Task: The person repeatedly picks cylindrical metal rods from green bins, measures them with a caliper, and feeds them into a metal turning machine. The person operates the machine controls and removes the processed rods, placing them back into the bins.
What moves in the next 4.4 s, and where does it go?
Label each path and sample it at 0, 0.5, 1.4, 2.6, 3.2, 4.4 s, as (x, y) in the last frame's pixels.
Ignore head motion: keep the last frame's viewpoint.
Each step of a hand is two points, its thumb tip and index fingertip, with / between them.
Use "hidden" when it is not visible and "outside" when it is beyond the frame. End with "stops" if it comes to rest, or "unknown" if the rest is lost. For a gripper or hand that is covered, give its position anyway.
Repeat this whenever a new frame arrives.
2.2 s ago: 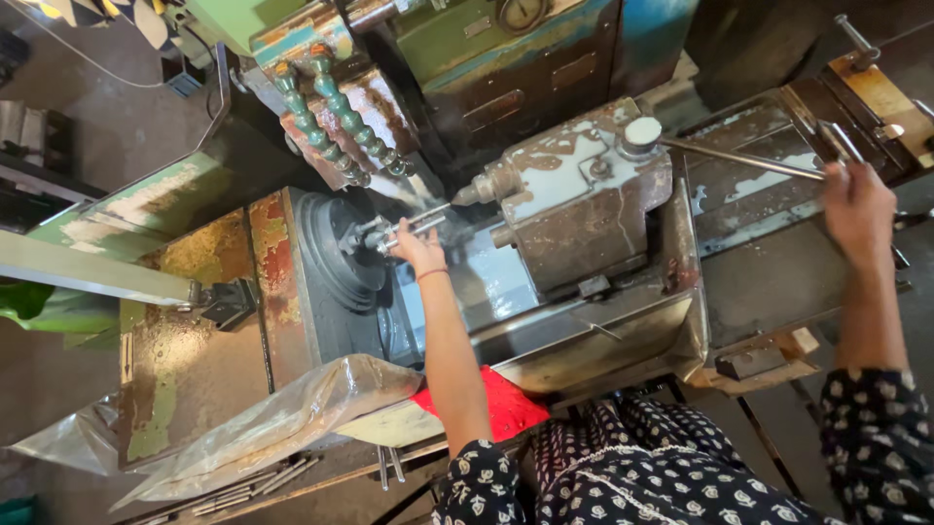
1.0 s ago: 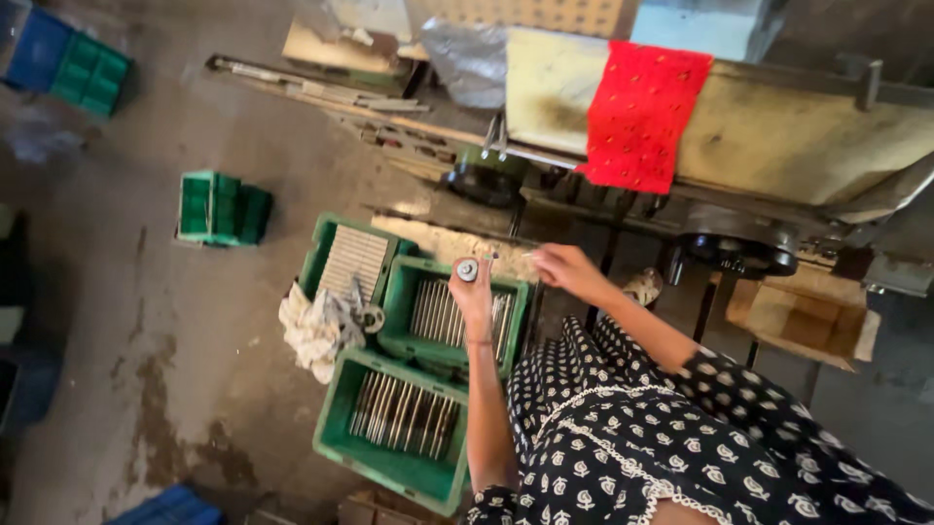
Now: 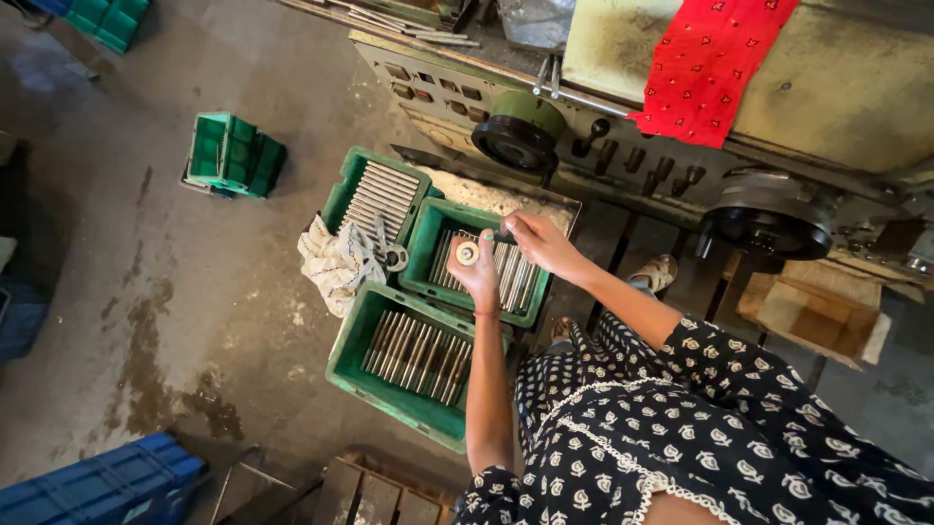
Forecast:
ring-shaped metal lathe dog: (468, 252) (466, 259) (500, 143) (620, 238) (625, 237) (548, 234)
cylindrical steel rod: (467, 254) (465, 261) (505, 255) hidden hidden hidden
cylindrical steel rod: hidden hidden hidden (459, 362) (451, 352) (543, 240)
small metal key wrench: (505, 233) (497, 234) (560, 146) (658, 245) (662, 244) (591, 229)
left hand: (486, 231)/(479, 252) (476, 231)/(475, 252) (512, 245)/(510, 245) (465, 354)/(471, 333) (449, 342)/(443, 337) (569, 231)/(549, 218)
right hand: (511, 221)/(507, 236) (501, 222)/(493, 227) (544, 154)/(540, 146) (652, 249)/(652, 239) (653, 248)/(651, 238) (604, 216)/(587, 236)

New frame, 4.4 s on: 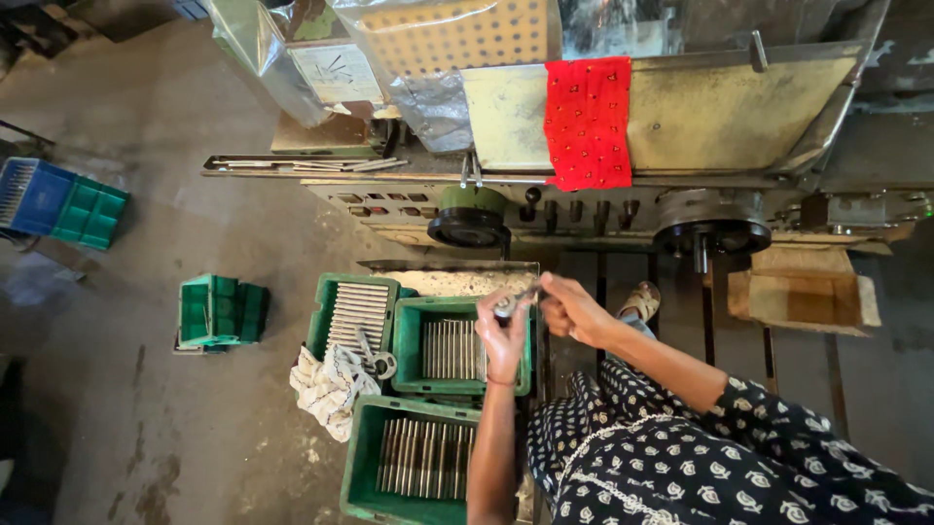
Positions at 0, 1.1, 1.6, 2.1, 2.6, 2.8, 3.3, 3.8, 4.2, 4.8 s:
ring-shaped metal lathe dog: (506, 306) (527, 308) (542, 269) (525, 297) (542, 308) (533, 298) (537, 289) (549, 258) (566, 228) (673, 18)
cylindrical steel rod: (504, 312) (527, 311) (541, 289) (539, 348) (539, 358) (540, 349) (539, 340) (555, 304) (567, 255) (652, 86)
small metal key wrench: (541, 290) (577, 303) (545, 321) (565, 293) (570, 310) (567, 301) (572, 294) (599, 274) (620, 240) (773, 17)
left hand: (522, 298)/(502, 292) (546, 297)/(539, 300) (576, 268)/(561, 270) (528, 290)/(533, 290) (541, 297)/(548, 305) (542, 294)/(541, 295) (548, 285)/(546, 286) (564, 258)/(558, 257) (591, 223)/(577, 228) (665, 22)/(666, 34)
right hand: (548, 277)/(540, 297) (562, 303)/(564, 298) (520, 349)/(521, 348) (566, 297)/(565, 290) (570, 321)/(568, 304) (564, 308)/(565, 294) (571, 306)/(575, 291) (588, 296)/(598, 307) (618, 259)/(647, 261) (751, 29)/(762, 43)

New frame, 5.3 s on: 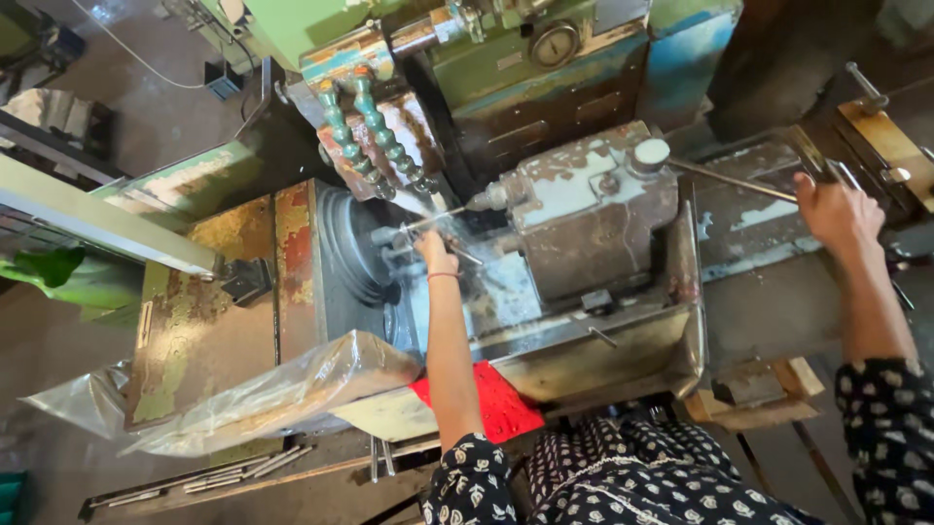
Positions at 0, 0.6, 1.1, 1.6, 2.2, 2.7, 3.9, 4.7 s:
long steel tailstock lever: (737, 181) (742, 178) (741, 175) (745, 176) (745, 182) (778, 171) hidden hidden
ring-shaped metal lathe dog: (429, 238) (436, 227) (422, 217) (404, 237) (403, 232) (400, 235) hidden hidden
ring-shaped metal lathe dog: (406, 232) (412, 230) (411, 225) (400, 247) (397, 248) (398, 266) outside outside
cylindrical steel rod: (435, 217) (446, 222) (446, 222) (432, 235) (428, 232) (410, 274) outside outside
cylindrical steel rod: (457, 249) (460, 242) (456, 215) (436, 225) (434, 221) (438, 217) hidden hidden
small metal key wrench: (842, 175) (835, 167) (832, 161) (835, 163) (843, 173) hidden outside outside
left hand: (434, 221)/(431, 223) (438, 211)/(436, 213) (443, 212)/(426, 210) (427, 222)/(409, 225) (422, 220)/(405, 227) (427, 257)/(419, 270) outside outside
right hand: (799, 176)/(821, 196) (823, 174)/(831, 193) (829, 165)/(831, 180) (832, 165)/(832, 180) (822, 182)/(828, 199) (781, 378)/(788, 382) outside outside

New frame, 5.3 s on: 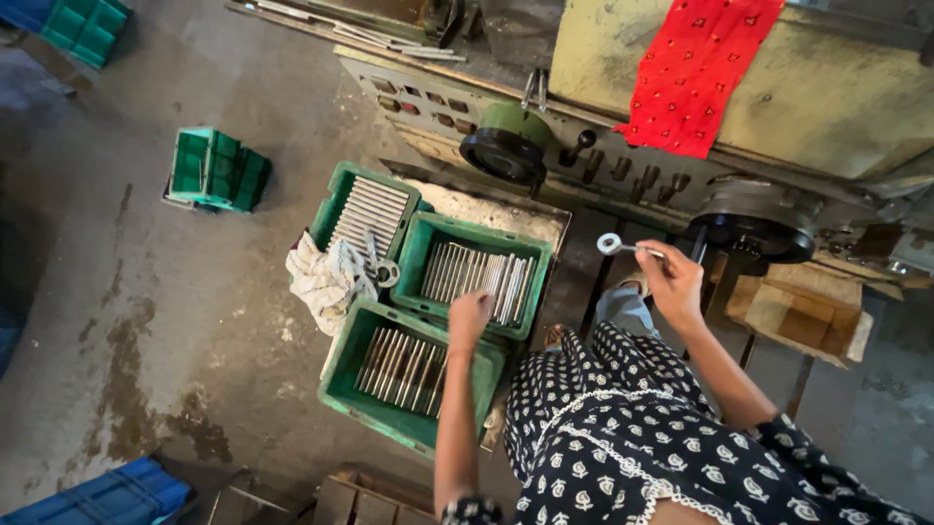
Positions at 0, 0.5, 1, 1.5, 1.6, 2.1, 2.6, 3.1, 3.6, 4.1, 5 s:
ring-shaped metal lathe dog: (610, 244) (631, 238) (639, 244) (596, 228) (581, 226) (572, 241) (595, 254) (584, 234) (598, 252) (599, 225) (523, 257)
cylindrical steel rod: hidden (463, 372) (451, 361) (495, 266) (543, 258) (568, 250) (593, 258) (570, 293) (593, 268) (588, 284) (528, 298)
small metal key wrench: (647, 251) (669, 247) (675, 254) (635, 235) (623, 230) (624, 236) (624, 235) (628, 246) (647, 273) (646, 256) (639, 260)
left hand: (491, 296)/(486, 301) (469, 372)/(478, 349) (458, 360)/(455, 345) (516, 279)/(514, 273) (549, 249)/(556, 261) (587, 238)/(574, 220) (617, 261)/(604, 243) (584, 230)/(587, 233) (627, 251)/(616, 247) (619, 225)/(614, 224) (531, 245)/(529, 257)
right hand: (641, 255)/(642, 246) (660, 253)/(660, 243) (665, 258)/(664, 247) (629, 241)/(626, 229) (619, 235)/(612, 225) (631, 234)/(618, 234) (633, 222)/(632, 248) (624, 250)/(629, 245) (640, 275)/(650, 259) (645, 285)/(641, 292) (627, 266)/(645, 273)

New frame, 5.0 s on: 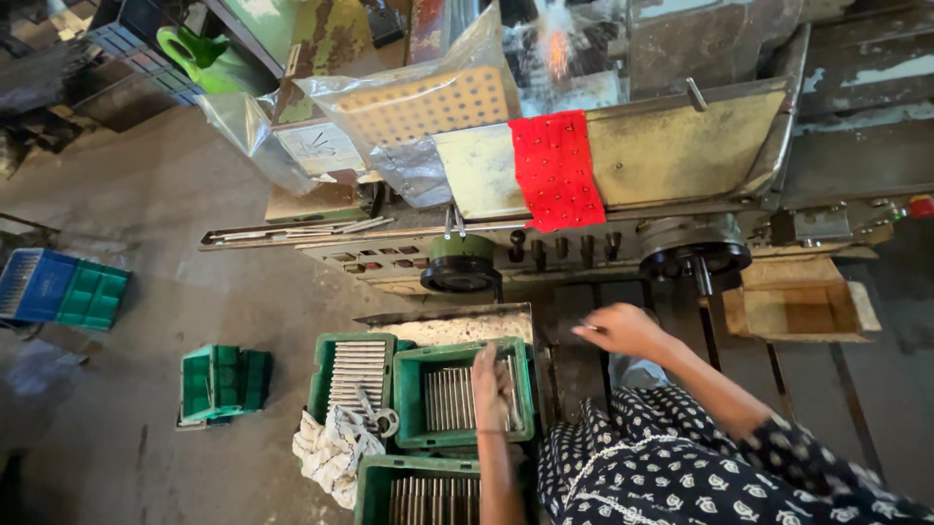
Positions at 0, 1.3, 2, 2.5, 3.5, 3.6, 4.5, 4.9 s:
ring-shaped metal lathe dog: hidden hidden hidden hidden (517, 20) (517, 20) outside (525, 20)
ring-shaped metal lathe dog: (492, 357) (442, 436) (447, 420) (509, 237) (541, 27) (541, 23) outside (536, 10)
cylindrical steel rod: (509, 394) (423, 468) (425, 455) (508, 248) (567, 50) (566, 48) (576, 12) (568, 11)
small metal key wrench: (588, 327) (714, 384) (713, 358) (801, 249) outside outside outside outside
left hand: (494, 345)/(498, 356) (447, 412)/(437, 436) (455, 408)/(439, 422) (531, 239)/(508, 227) (544, 9)/(543, 12) (544, 14)/(544, 15) outside (554, 9)/(533, 9)
right hand: (579, 335)/(600, 336) (691, 368)/(700, 390) (705, 343)/(700, 349) outside outside outside outside outside

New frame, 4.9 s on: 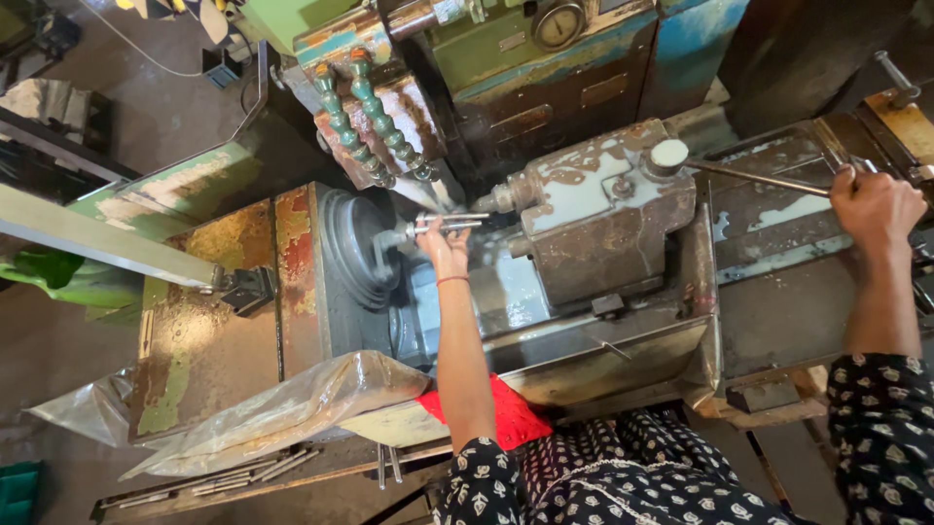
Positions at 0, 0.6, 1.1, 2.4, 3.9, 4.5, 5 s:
long steel tailstock lever: (763, 178) (767, 181) (789, 190) hidden hidden hidden hidden
ring-shaped metal lathe dog: (416, 232) (412, 244) (407, 244) outside outside outside outside
ring-shaped metal lathe dog: (425, 219) (408, 232) (396, 231) hidden hidden hidden hidden
cylindrical steel rod: (450, 226) (438, 232) (438, 239) outside outside outside outside
cylindrical steel rod: (457, 216) (441, 222) (438, 218) hidden hidden hidden hidden
small metal key wrench: (865, 168) (871, 173) hidden outside outside outside outside
left hand: (442, 219)/(422, 214) (431, 224)/(408, 226) (420, 212)/(409, 222) outside outside outside outside
right hand: (850, 171)/(859, 189) (849, 179)/(858, 196) (911, 233)/(883, 251) outside outside outside outside

